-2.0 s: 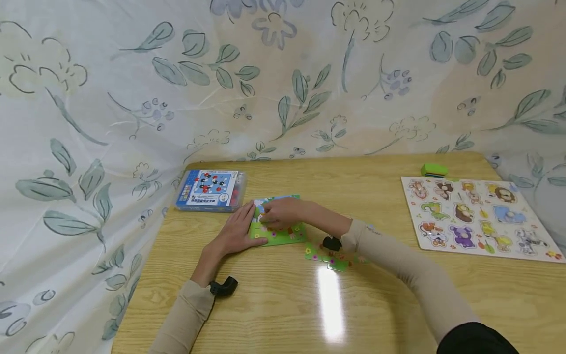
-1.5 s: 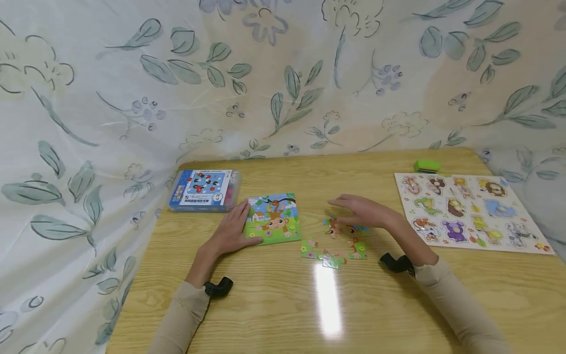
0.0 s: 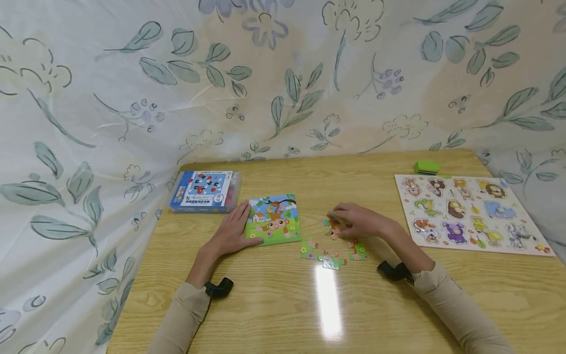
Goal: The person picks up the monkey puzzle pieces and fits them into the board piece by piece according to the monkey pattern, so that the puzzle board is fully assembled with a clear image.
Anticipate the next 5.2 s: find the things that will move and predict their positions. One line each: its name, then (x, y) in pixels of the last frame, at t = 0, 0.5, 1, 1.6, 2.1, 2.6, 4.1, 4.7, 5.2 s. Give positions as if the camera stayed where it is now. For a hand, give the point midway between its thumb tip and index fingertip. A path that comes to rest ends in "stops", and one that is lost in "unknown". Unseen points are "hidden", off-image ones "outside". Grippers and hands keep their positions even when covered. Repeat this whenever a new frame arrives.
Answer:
monkey face puzzle piece: (334, 229) (334, 230) (333, 230) (333, 230) (333, 229) (333, 230) (333, 231) (308, 230) (275, 221)
right hand: (335, 225) (335, 226) (335, 227) (334, 228) (334, 229) (334, 230) (333, 229) (309, 229) (277, 221)

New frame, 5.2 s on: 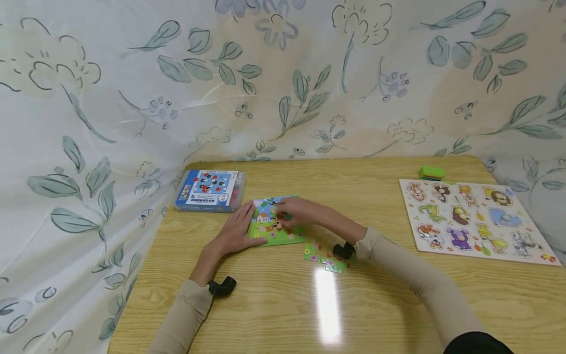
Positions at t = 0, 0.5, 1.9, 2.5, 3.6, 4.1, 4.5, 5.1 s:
right hand: (281, 222) (279, 224) (279, 224) (299, 219) (360, 233) stops

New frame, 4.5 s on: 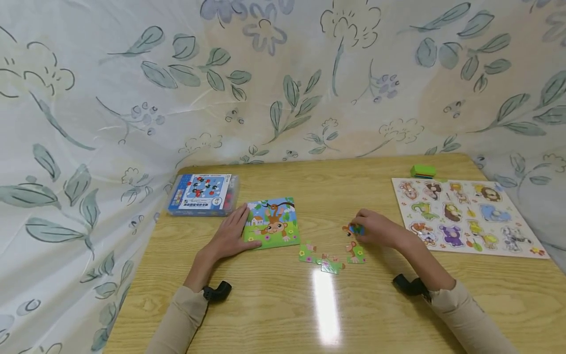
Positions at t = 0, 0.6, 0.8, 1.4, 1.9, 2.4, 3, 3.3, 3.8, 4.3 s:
blue and green puzzle piece with monkey ear: (356, 229) (355, 229) (355, 229) (355, 227) (346, 215) (321, 218) (304, 223) (298, 217) (293, 216) (289, 218)
right hand: (356, 233) (357, 232) (356, 232) (359, 233) (351, 222) (322, 220) (307, 223) (302, 217) (298, 216) (296, 219)

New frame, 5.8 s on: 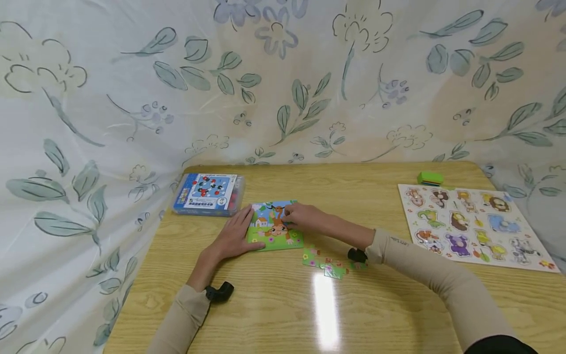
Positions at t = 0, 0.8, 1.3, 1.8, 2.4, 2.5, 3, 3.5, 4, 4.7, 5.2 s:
green corner puzzle piece with yellow and pink flowers: (311, 258) (311, 258) (309, 255) (309, 257) (308, 257) (308, 257) (309, 255) (295, 240) (258, 233) stops
right hand: (287, 227) (293, 234) (306, 263) (309, 263) (311, 261) (312, 262) (313, 258) (297, 246) (274, 238) (263, 240) (263, 241)

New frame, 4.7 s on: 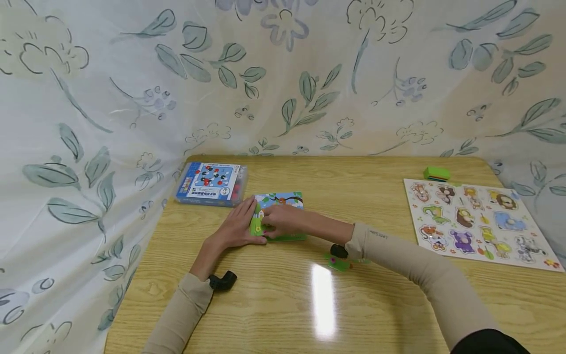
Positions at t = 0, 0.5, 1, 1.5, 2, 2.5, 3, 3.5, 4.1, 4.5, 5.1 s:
green edge puzzle piece with pink flower: (339, 264) (339, 264) (339, 264) (339, 264) (339, 264) (337, 261) (333, 259) (333, 256) (333, 256) (329, 252) (319, 243)
right hand: (267, 233) (267, 234) (267, 234) (267, 235) (309, 235) (336, 257) (340, 262) (339, 260) (341, 261) (338, 257) (328, 248)

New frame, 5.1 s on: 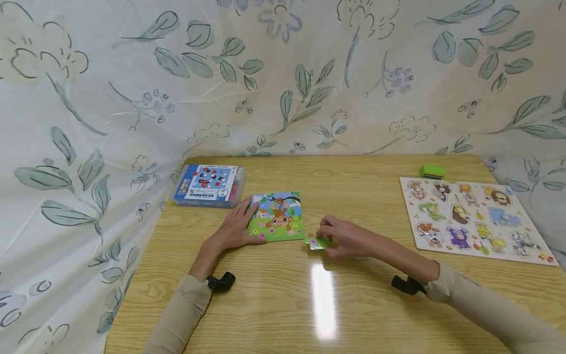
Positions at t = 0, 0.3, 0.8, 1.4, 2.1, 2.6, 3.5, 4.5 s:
green edge puzzle piece with pink flower: (317, 242) (311, 237) (301, 235) (280, 231) stops
right hand: (325, 247) (317, 242) (308, 239) (293, 234) (282, 233) (280, 233) (276, 233) (350, 242)

